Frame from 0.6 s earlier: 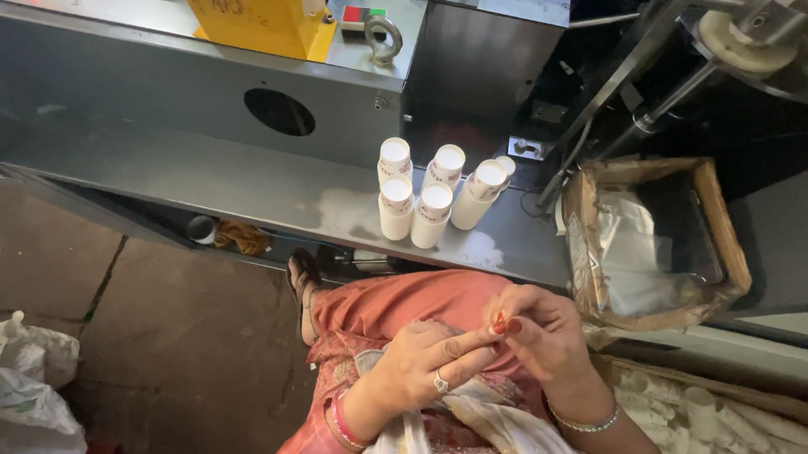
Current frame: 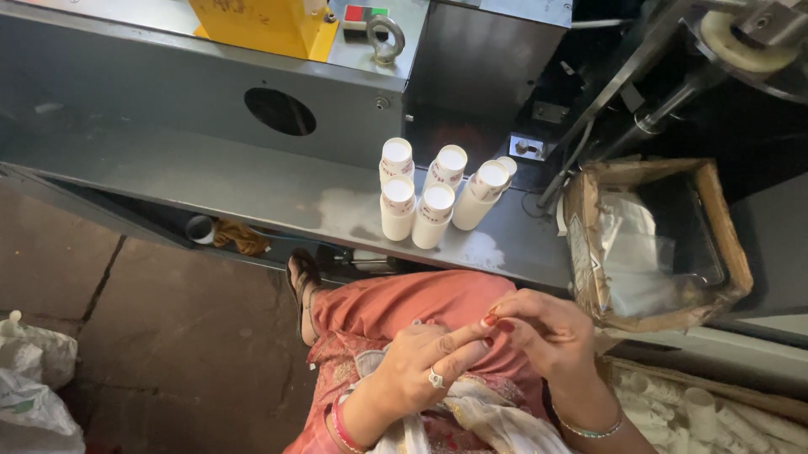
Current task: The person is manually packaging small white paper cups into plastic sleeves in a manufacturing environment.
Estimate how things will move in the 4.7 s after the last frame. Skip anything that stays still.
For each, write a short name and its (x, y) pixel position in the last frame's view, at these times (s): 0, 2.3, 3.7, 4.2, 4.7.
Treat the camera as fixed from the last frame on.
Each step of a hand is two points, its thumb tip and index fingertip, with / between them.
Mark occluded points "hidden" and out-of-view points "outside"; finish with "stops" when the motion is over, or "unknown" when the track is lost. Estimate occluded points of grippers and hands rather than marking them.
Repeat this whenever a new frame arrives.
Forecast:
right hand: (507, 324)/(498, 315) (463, 290)/(465, 285) (467, 292)/(467, 284) (470, 293)/(469, 286) (507, 340)/(499, 331)

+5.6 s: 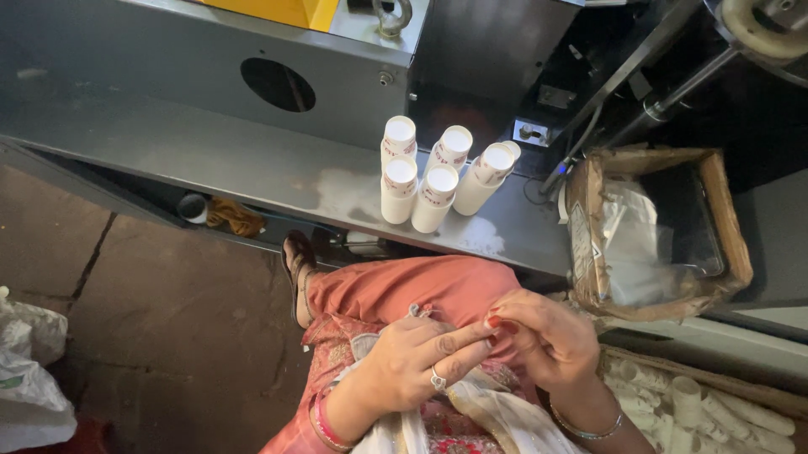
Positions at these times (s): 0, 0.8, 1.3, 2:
right hand: (507, 323)/(501, 310) (506, 319)/(498, 309) (506, 320)/(499, 311) (510, 343)/(498, 328)

